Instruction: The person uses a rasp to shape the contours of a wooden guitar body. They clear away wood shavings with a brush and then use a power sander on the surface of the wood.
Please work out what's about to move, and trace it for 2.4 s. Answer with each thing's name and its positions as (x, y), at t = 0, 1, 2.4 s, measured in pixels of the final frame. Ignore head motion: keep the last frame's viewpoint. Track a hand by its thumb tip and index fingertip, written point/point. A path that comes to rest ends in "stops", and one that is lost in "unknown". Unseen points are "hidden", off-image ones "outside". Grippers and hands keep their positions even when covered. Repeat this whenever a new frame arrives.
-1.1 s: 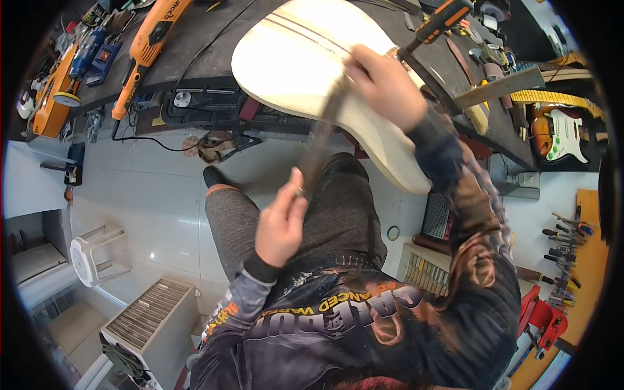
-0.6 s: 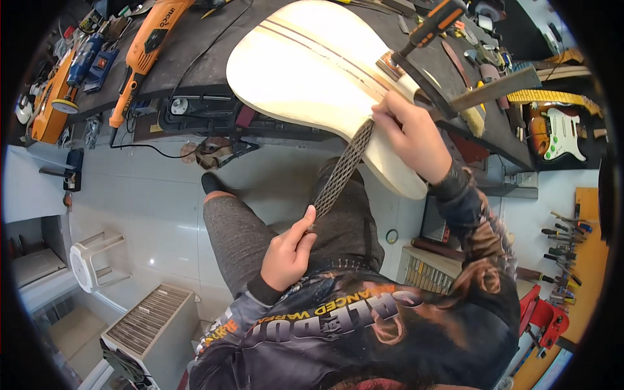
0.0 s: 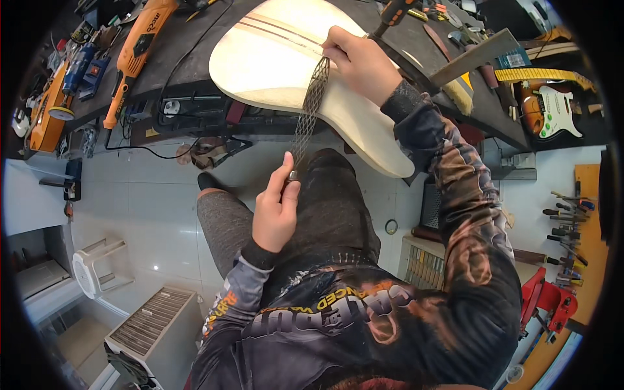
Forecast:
metal lattice saw rasp: (308, 117) (336, 174) (336, 162)
left hand: (294, 191)/(292, 159) (304, 228)/(306, 198) (303, 218)/(304, 199)
right hand: (334, 55)/(337, 54) (369, 100)/(373, 98) (372, 98)/(379, 96)

